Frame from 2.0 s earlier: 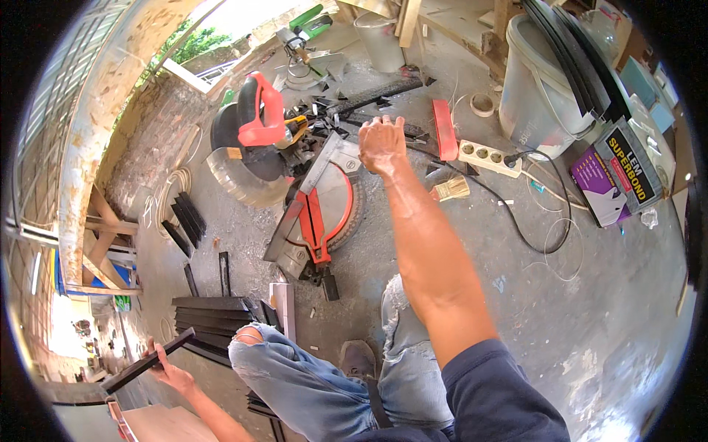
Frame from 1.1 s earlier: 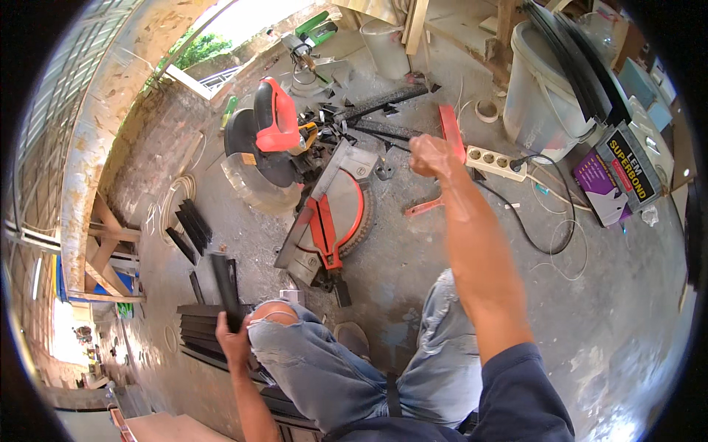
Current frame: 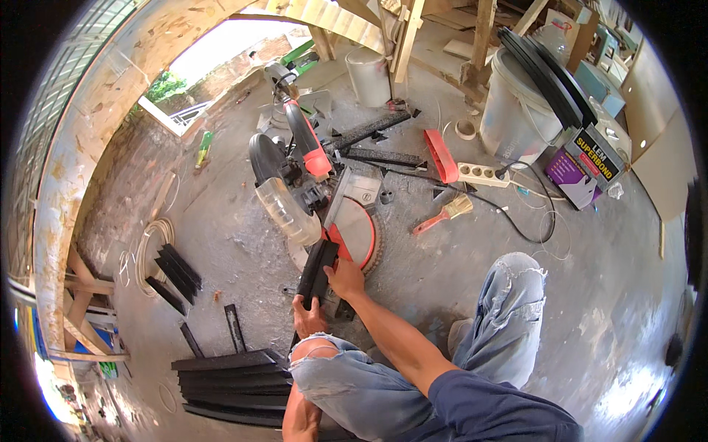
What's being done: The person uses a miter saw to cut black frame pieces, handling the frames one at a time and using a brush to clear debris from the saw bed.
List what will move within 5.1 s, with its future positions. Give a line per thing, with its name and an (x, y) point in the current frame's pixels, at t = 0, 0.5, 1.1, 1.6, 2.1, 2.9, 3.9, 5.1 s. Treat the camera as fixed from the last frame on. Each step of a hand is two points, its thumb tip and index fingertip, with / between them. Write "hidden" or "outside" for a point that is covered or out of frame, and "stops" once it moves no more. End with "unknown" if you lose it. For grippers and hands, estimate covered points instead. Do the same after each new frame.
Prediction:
black frame piece: (316, 273) (313, 284) (312, 285) (312, 285) (312, 286) (312, 288) (318, 287) hidden
left hand: (320, 310)/(314, 299) (318, 313)/(289, 310) (314, 319)/(300, 313) (315, 322)/(302, 315) (314, 323)/(301, 320) (308, 326)/(296, 323) (326, 270)/(311, 267) (316, 275)/(310, 274)
right hand: (327, 266)/(338, 266) (327, 262)/(335, 267) (331, 258)/(332, 266) (329, 261)/(332, 267) (329, 263)/(331, 270) (329, 261)/(331, 270) (330, 269)/(335, 273) (342, 270)/(342, 272)

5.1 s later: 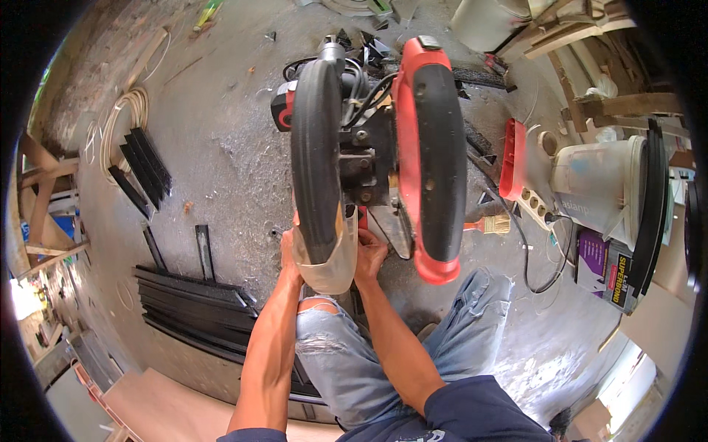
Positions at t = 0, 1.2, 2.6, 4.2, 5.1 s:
black frame piece: hidden (294, 285) (292, 282) (279, 295) (276, 296)
red and black miter saw: (356, 160) (356, 160) (351, 174) (361, 205) (360, 216)
left hand: (318, 231)/(310, 220) (339, 236)/(315, 238) (338, 237)/(314, 237) (331, 250)/(306, 245) (326, 254)/(305, 246)
right hand: (350, 232)/(349, 232) (362, 228)/(362, 234) (430, 119)/(450, 120) (436, 321)/(433, 291) (449, 331)/(426, 295)

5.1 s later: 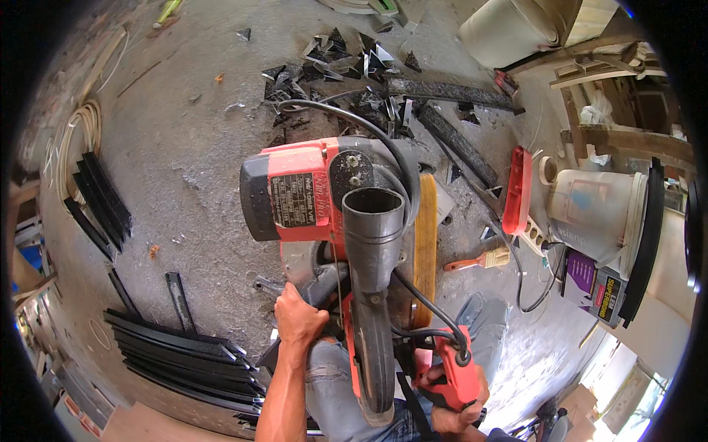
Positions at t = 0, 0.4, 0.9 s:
red and black miter saw: (368, 276) (373, 278) (368, 295)

